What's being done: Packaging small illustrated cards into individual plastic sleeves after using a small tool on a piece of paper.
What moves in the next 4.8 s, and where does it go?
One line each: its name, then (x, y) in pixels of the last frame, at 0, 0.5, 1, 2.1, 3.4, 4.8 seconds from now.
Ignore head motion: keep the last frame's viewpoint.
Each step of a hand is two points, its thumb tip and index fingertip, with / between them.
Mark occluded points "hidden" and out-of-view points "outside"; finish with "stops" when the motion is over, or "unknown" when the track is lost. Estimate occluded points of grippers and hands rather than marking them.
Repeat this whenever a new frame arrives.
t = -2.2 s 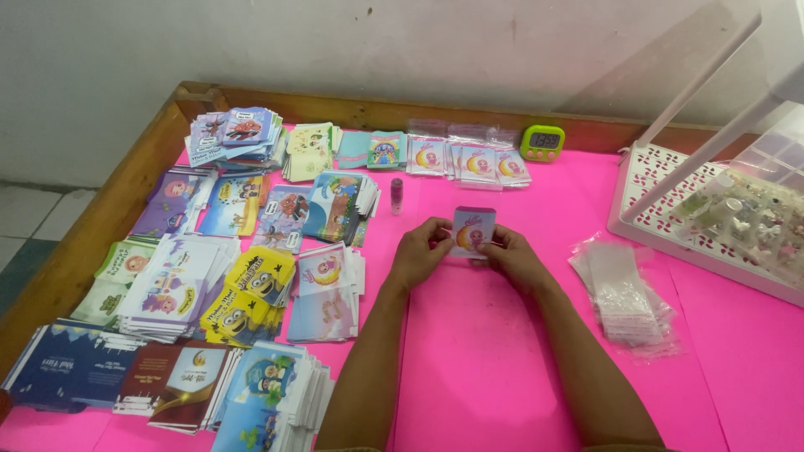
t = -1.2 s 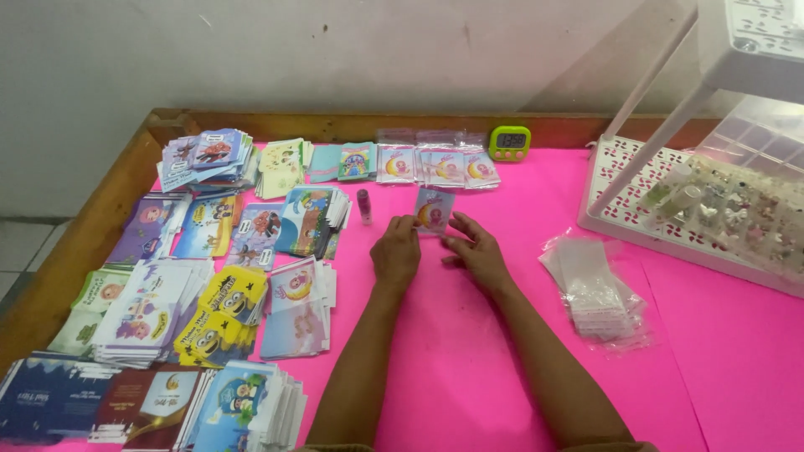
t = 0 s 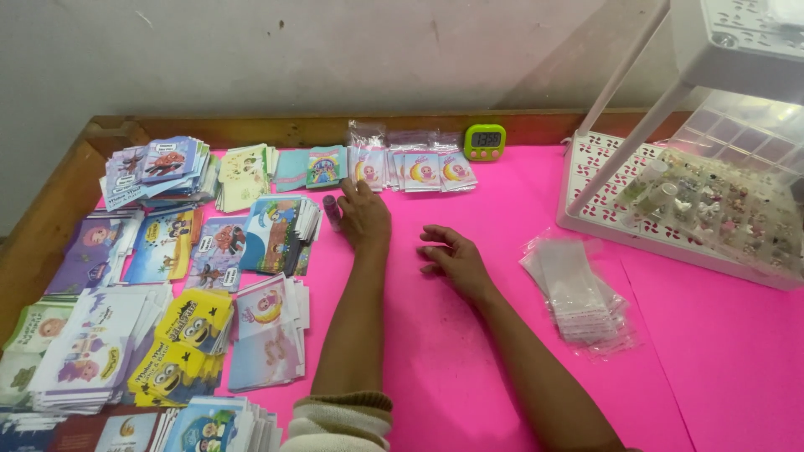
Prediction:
left hand: (371, 198)/(362, 192) (379, 191)/(366, 189) (378, 189)/(375, 195) (391, 236)/(399, 237) (368, 244)/(358, 222) (292, 297)/(284, 279)

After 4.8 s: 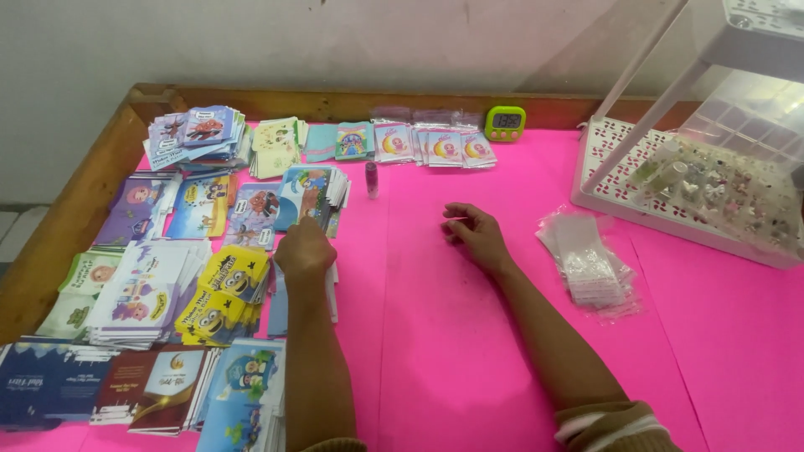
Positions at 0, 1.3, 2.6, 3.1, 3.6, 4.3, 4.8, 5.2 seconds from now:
purple glue stick: (372, 180) (372, 180) (372, 185) (381, 187) (383, 193) (405, 200) (405, 207) (404, 207)
foldable pink moon card with white back: (299, 282) (414, 250) (424, 251) stops
left hand: (324, 254)/(316, 239) (404, 213)/(395, 204) (377, 195)/(365, 189) (385, 199)/(373, 196) (382, 194)/(368, 179) (409, 210)/(407, 181) (406, 219)/(412, 189) (404, 218)/(411, 191)
right hand: (450, 223)/(446, 207) (463, 210)/(450, 202) (424, 247)/(430, 229) (423, 251)/(426, 229) (424, 249)/(419, 230) (420, 255)/(416, 230) stops

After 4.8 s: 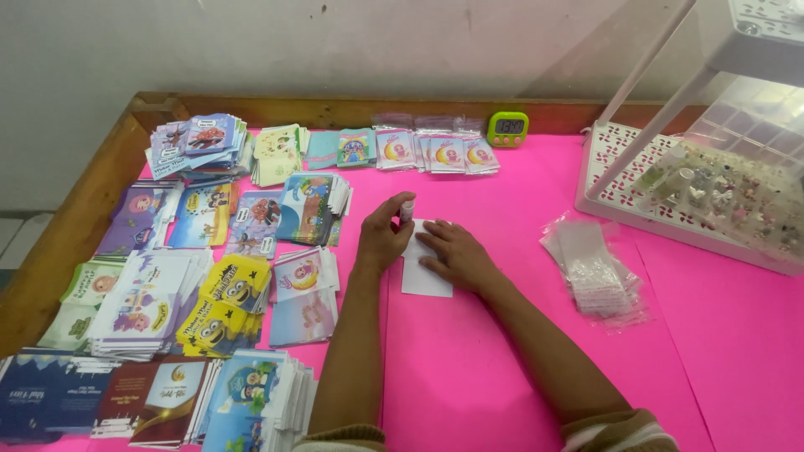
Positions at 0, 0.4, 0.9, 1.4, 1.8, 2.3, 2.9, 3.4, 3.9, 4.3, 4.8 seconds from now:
purple glue stick: (406, 212) (405, 212) (406, 216) (402, 225) (403, 232) (392, 223) (405, 205) (423, 202) (446, 203) (454, 204) (432, 208)
left hand: (407, 223)/(413, 194) (405, 223)/(412, 196) (407, 227)/(413, 200) (405, 232)/(411, 205) (405, 239)/(412, 212) (399, 234)/(394, 203) (409, 216)/(405, 187) (423, 215)/(425, 185) (445, 219)/(451, 188) (454, 220)/(461, 191) (430, 218)/(434, 201)
right hand: (421, 259)/(418, 235) (421, 259)/(417, 235) (405, 267)/(418, 231) (408, 267)/(418, 230) (410, 268)/(419, 230) (415, 267)/(419, 236) (414, 268)/(416, 241) (410, 267)/(416, 240) (408, 268)/(418, 241) (411, 267)/(421, 243) (419, 255)/(427, 247)

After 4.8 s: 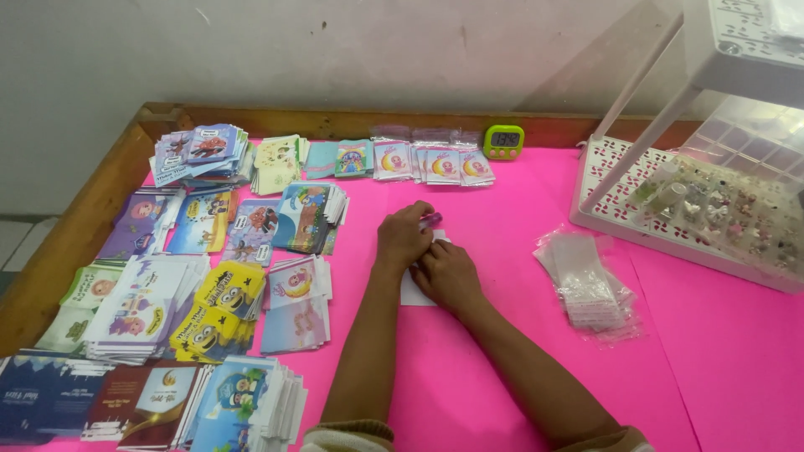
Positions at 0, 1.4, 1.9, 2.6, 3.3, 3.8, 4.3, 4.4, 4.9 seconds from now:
left hand: (425, 231)/(429, 214) (371, 233)/(374, 212) (380, 254)/(388, 249) (394, 253)/(399, 248) (400, 257)/(402, 248) (399, 251)/(403, 248) (395, 244)/(396, 244) (396, 243)/(395, 243) (402, 265)/(396, 235)
right hand: (413, 267)/(422, 260) (413, 268)/(429, 230) (412, 267)/(426, 240) stops

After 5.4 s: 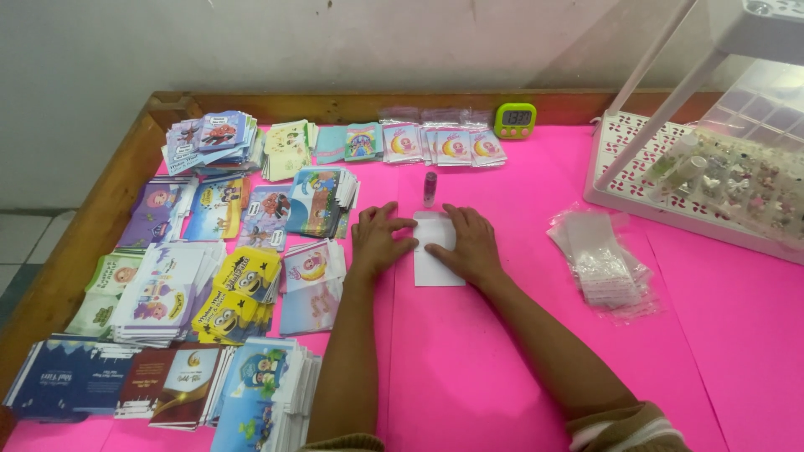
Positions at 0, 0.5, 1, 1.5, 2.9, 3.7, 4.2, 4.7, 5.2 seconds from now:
left hand: (415, 243)/(415, 228) (416, 242)/(414, 227) (414, 241)/(423, 224) (415, 241)/(418, 225) (405, 250)/(422, 223) (428, 242)/(419, 222) (414, 242)/(414, 204) (416, 230)/(418, 220) (416, 233)/(415, 222)
right hand: (430, 246)/(445, 207) (430, 246)/(442, 224) (429, 246)/(435, 225) (428, 246)/(437, 223) (448, 269)/(439, 234) (446, 240)/(441, 213) (457, 246)/(449, 203) (453, 243)/(442, 219) (453, 242)/(450, 215)

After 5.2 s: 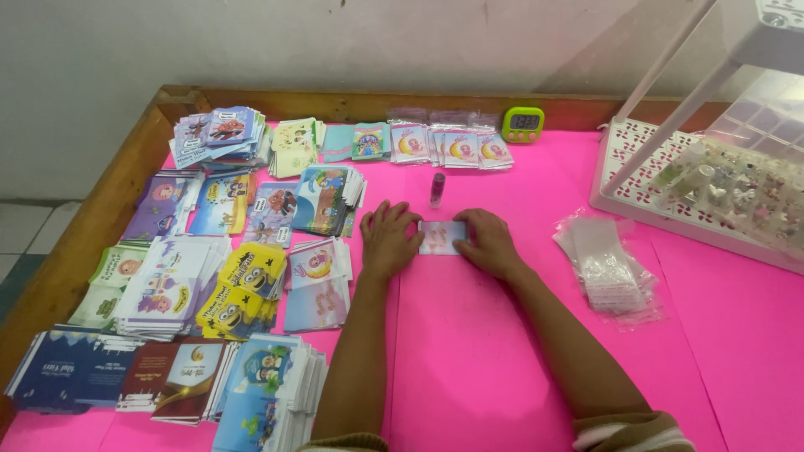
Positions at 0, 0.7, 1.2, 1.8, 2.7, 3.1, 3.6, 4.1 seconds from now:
foldable pink moon card with white back: (442, 237) (448, 242) (441, 242) (440, 242) (430, 249) (431, 246) stops
clear plastic sleeve: hidden hidden hidden (563, 229) (492, 229) (433, 229) (441, 239) (445, 245)
clear plastic sleeve: hidden hidden hidden (579, 229) (541, 216) stops
left hand: (421, 234)/(420, 223) (443, 240)/(436, 217) (435, 239)/(434, 216) (434, 239)/(434, 220) (425, 241)/(436, 238) (436, 225)/(431, 240) (426, 225)/(428, 230) (431, 232)/(434, 235)
right hand: (457, 243)/(455, 217) (466, 228)/(466, 229) (480, 225)/(501, 206) (481, 224)/(505, 208) (478, 231)/(471, 224) (437, 253)/(437, 259) (471, 216)/(471, 198) (462, 223)/(454, 210)

